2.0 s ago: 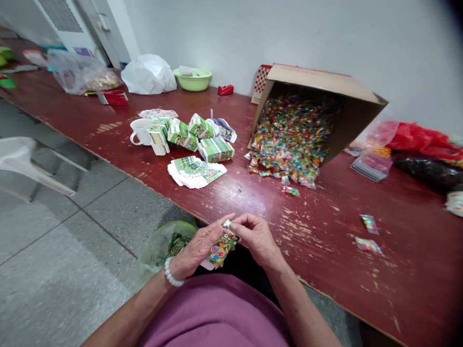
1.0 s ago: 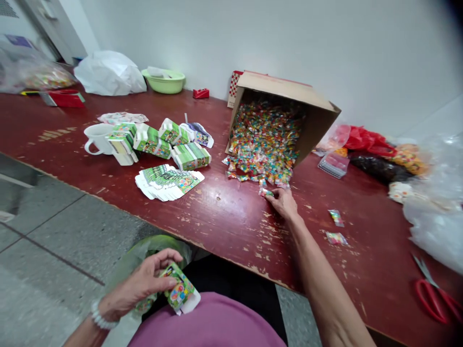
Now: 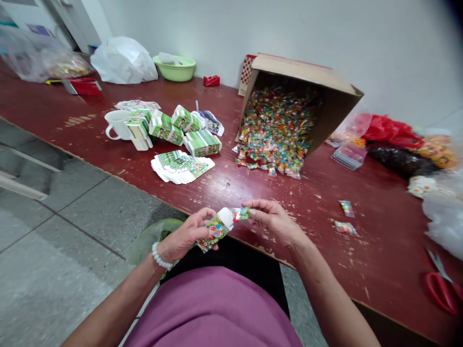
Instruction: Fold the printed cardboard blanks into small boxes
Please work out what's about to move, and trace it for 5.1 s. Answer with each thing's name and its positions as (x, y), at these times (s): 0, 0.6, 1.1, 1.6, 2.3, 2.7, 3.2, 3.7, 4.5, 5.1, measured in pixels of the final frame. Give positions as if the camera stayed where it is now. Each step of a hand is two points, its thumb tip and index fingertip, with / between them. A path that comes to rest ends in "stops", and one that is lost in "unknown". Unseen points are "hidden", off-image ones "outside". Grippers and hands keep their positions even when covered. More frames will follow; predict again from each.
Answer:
small green printed carton: (215, 230) (217, 237) (216, 243) (216, 241) (216, 239) (212, 237) (209, 240) (203, 242) (197, 235) hidden
small clear packet of colorful candy: (242, 214) (236, 222) (233, 227) (231, 226) (229, 226) hidden hidden hidden hidden hidden
left hand: (220, 234)/(220, 222) (226, 236)/(231, 229) (230, 230)/(233, 232) (231, 229)/(231, 234) (230, 240)/(232, 232) (213, 212)/(225, 223) (213, 217)/(217, 215) (210, 212)/(221, 213) (201, 210)/(208, 208) (139, 212)/(144, 208)
right hand: (247, 212)/(244, 207) (242, 217)/(241, 211) (239, 220)/(238, 215) (237, 226)/(236, 214) (234, 224)/(234, 217) (235, 223)/(231, 220) (218, 230)/(222, 228) (212, 229)/(211, 229) (193, 252)/(198, 213) (203, 181)/(208, 169)

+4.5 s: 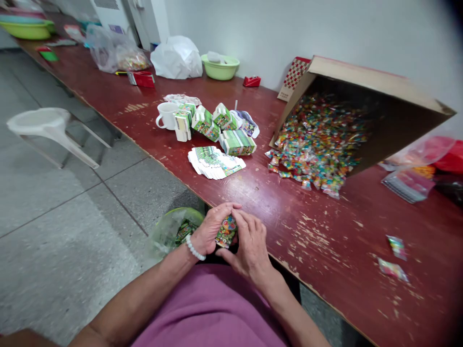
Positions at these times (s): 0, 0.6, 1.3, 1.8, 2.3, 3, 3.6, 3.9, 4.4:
small green printed carton: (222, 162) (222, 162) (223, 162) (232, 194) (239, 218) (245, 210) (242, 225) (239, 225) (236, 225)
left hand: (235, 208)/(240, 208) (176, 196)/(179, 193) (220, 175)/(219, 166) (231, 193)/(242, 196) (235, 230)/(254, 225) (252, 210)/(244, 195) (249, 217)/(246, 211) (245, 211)/(242, 197) (239, 200)/(253, 211)
right hand: (219, 246)/(231, 211) (235, 179)/(241, 168) (227, 170)/(242, 161) (247, 177)/(245, 177) (255, 191)/(249, 191) (252, 200)/(246, 196) (254, 209)/(253, 205) (252, 208)/(250, 211) (248, 210)/(245, 213)

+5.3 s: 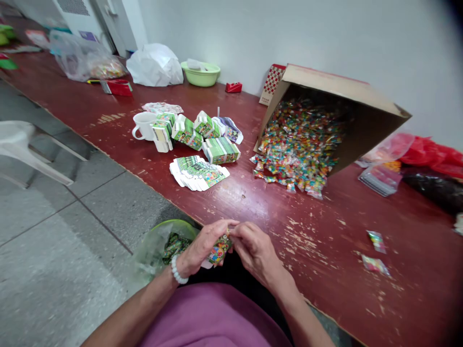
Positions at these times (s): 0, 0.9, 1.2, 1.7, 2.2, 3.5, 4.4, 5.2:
small green printed carton: (219, 251) (175, 287) (202, 248) (221, 253) (222, 252) (230, 251) (220, 243) (227, 252)
small packet of yellow and green candy: hidden (277, 183) (253, 211) (236, 233) (240, 242) (294, 236) (361, 256) (361, 256)
small packet of orange and blue candy: hidden hidden (293, 188) (293, 188) (293, 188) (293, 188) (297, 194) (272, 234)
left hand: (228, 224)/(238, 223) (173, 292)/(183, 276) (210, 252)/(214, 241) (230, 259)/(232, 245) (238, 243)/(240, 240) (244, 247)/(241, 240) (233, 236)/(230, 233) (247, 250)/(237, 241)
right hand: (234, 239)/(229, 243) (272, 187)/(271, 181) (257, 203)/(256, 201) (244, 230)/(245, 230) (250, 233)/(248, 235) (309, 235)/(307, 235) (293, 192)/(294, 190) (273, 232)/(275, 220)

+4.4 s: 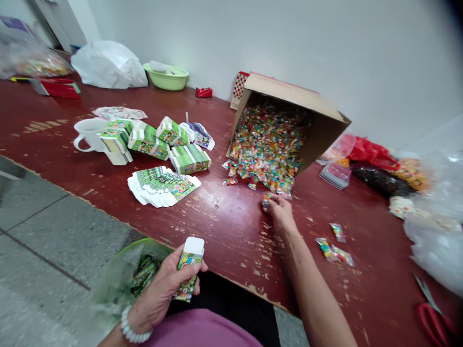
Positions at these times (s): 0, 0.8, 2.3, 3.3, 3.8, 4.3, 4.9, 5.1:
small green printed carton: (188, 271) (194, 283) (201, 281) (191, 292) (188, 299) (182, 299) (141, 281) hidden
small packet of orange and blue candy: (268, 200) (239, 255) (205, 280) hidden hidden hidden hidden hidden
left hand: (202, 260)/(201, 255) (216, 276)/(207, 265) (217, 294)/(216, 272) (197, 260)/(206, 245) (201, 261)/(214, 249) (195, 262)/(211, 249) (146, 249)/(158, 243) (122, 257)/(131, 247)
right hand: (265, 198)/(266, 196) (242, 250)/(245, 234) (217, 261)/(217, 260) (203, 275)/(201, 277) (202, 277)/(202, 278) (192, 291)/(191, 282) (146, 304)/(157, 242) (188, 257)/(193, 230)

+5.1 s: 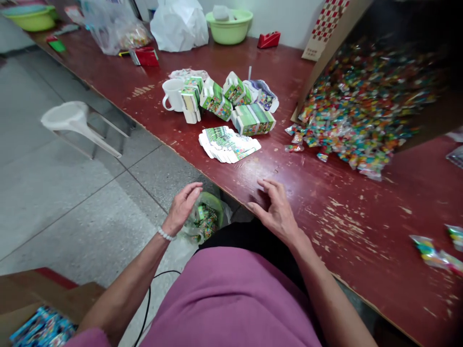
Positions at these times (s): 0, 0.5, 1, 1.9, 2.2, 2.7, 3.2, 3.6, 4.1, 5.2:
small green printed carton: (236, 144) (238, 142) (251, 162) (273, 232) (270, 223) (274, 206) (276, 222) (272, 229) (264, 223) (260, 221)
left hand: (200, 189)/(203, 185) (242, 157)/(234, 145) (241, 165)/(237, 165) (272, 251)/(288, 243) (276, 242)/(279, 240) (283, 221)/(277, 209) (275, 213)/(273, 203) (274, 209)/(265, 195) (271, 195)/(278, 198) (264, 196)/(272, 193)
right hand: (249, 203)/(255, 182) (253, 202)/(253, 191) (272, 183)/(279, 171) (280, 210)/(275, 188) (275, 223)/(276, 194) (282, 207)/(276, 202) (286, 204)/(281, 204) (282, 208)/(279, 210) (273, 210)/(273, 210) (273, 207)/(262, 199)

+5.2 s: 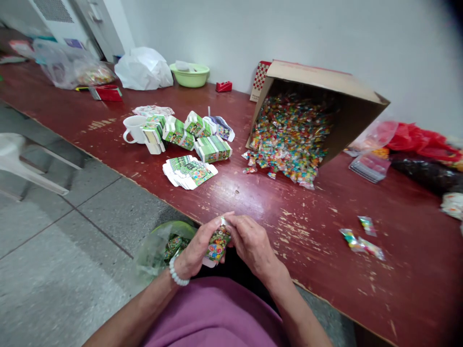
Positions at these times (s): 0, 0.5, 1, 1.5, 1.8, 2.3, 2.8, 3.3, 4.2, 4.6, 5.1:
small green printed carton: (217, 245) (219, 247) (217, 248) (218, 245) (216, 238) (206, 243) (218, 227) (228, 257) (216, 240) (220, 244) (216, 249)
small packet of red and orange candy: (250, 170) (250, 170) (250, 170) (250, 170) (250, 170) (250, 165) (239, 213) (232, 231) hidden hidden hidden
left hand: (222, 219)/(232, 215) (225, 221)/(234, 215) (225, 222)/(234, 218) (224, 223)/(231, 215) (222, 231)/(219, 218) (207, 241)/(204, 233) (218, 226)/(217, 219) (235, 258)/(235, 244) (222, 223)/(224, 224) (226, 222)/(229, 216) (218, 217)/(235, 221)
right hand: (229, 229)/(220, 222) (228, 228)/(226, 228) (227, 227)/(228, 232) (225, 231)/(224, 221) (233, 206)/(229, 202) (251, 176)/(248, 168) (245, 206)/(241, 203) (235, 221)/(236, 218) (228, 234)/(228, 230) (230, 229)/(230, 218) (222, 234)/(226, 237)

